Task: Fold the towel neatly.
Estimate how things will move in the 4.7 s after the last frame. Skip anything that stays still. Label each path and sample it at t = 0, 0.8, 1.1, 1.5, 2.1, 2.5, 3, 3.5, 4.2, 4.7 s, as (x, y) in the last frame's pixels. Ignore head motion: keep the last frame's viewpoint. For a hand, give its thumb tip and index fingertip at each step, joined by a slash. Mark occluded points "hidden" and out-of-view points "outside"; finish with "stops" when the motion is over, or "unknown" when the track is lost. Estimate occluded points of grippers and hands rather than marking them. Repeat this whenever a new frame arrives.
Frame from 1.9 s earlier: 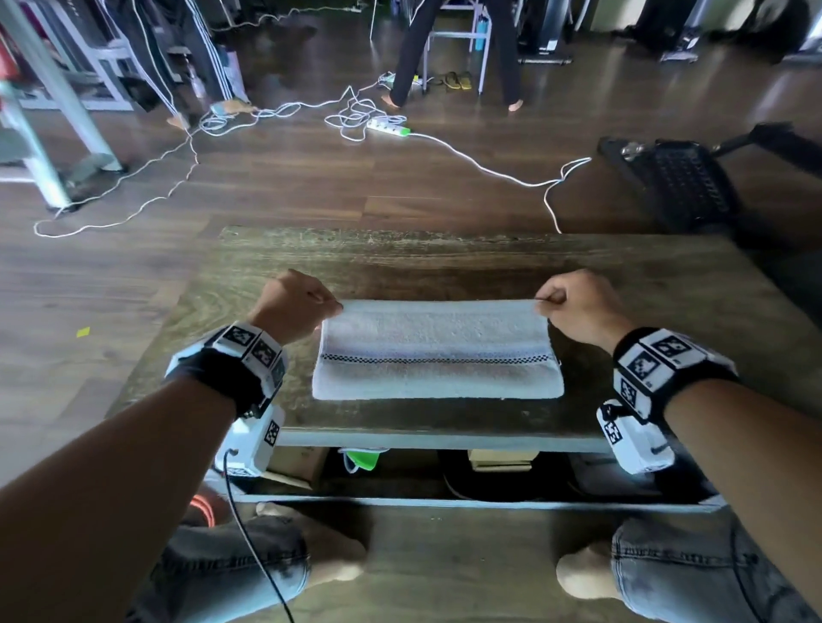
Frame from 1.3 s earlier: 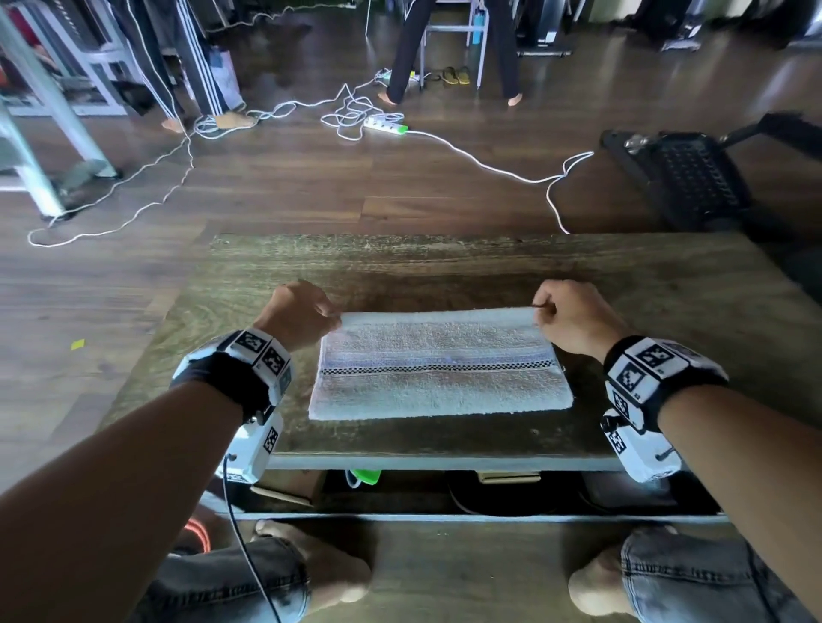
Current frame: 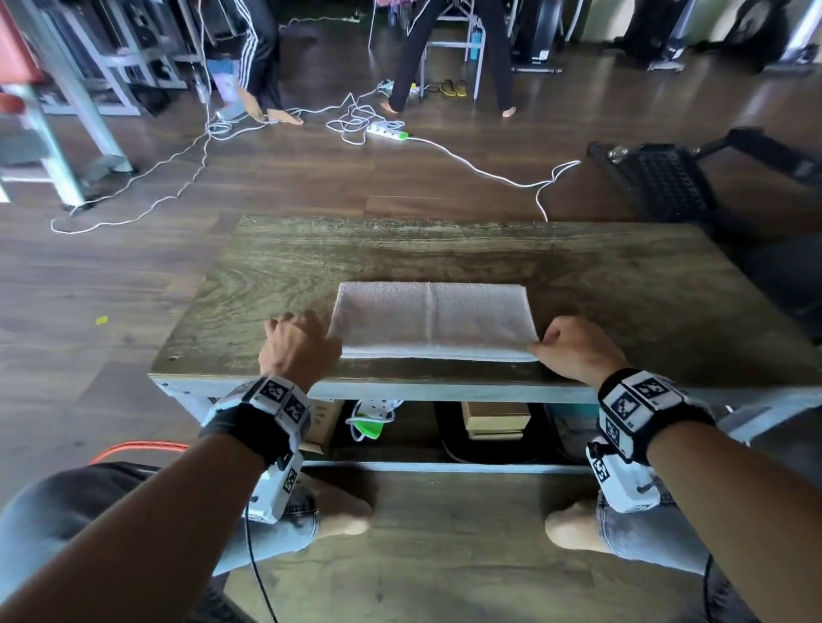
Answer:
left hand: (346, 317)/(322, 339) (437, 327)/(434, 302) (427, 327)/(426, 298) (414, 330)/(405, 297) (407, 333)/(387, 298) (407, 333)/(379, 302) (357, 397)/(383, 342) (390, 362)/(381, 369) (407, 324)/(382, 347) (398, 304)/(390, 313)
right hand: (530, 342)/(545, 348) (442, 333)/(441, 305) (443, 333)/(447, 300) (459, 327)/(474, 297) (476, 330)/(492, 303) (459, 358)/(465, 363) (484, 398)/(459, 341) (470, 418)/(453, 367) (467, 326)/(468, 331) (468, 304)/(473, 302)

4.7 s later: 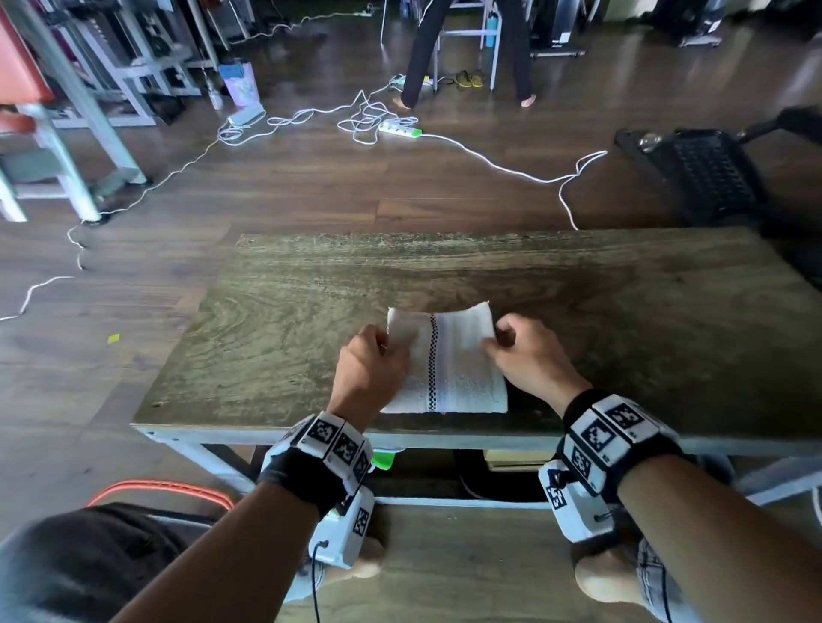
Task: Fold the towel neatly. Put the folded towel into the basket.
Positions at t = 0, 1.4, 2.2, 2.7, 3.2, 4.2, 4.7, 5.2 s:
white towel with checkered stripe: (443, 361) (390, 378) (388, 373) (390, 376) (385, 377) (207, 417) outside outside
left hand: (403, 340)/(394, 351) (415, 418)/(421, 375) (386, 362)/(375, 329) (373, 358)/(357, 324) (349, 365)/(321, 348) (102, 399)/(133, 396) outside outside
right hand: (484, 337)/(490, 335) (453, 394)/(445, 378) (395, 366)/(400, 326) (394, 370)/(415, 327) (390, 376)/(423, 326) (258, 372)/(284, 352) outside outside

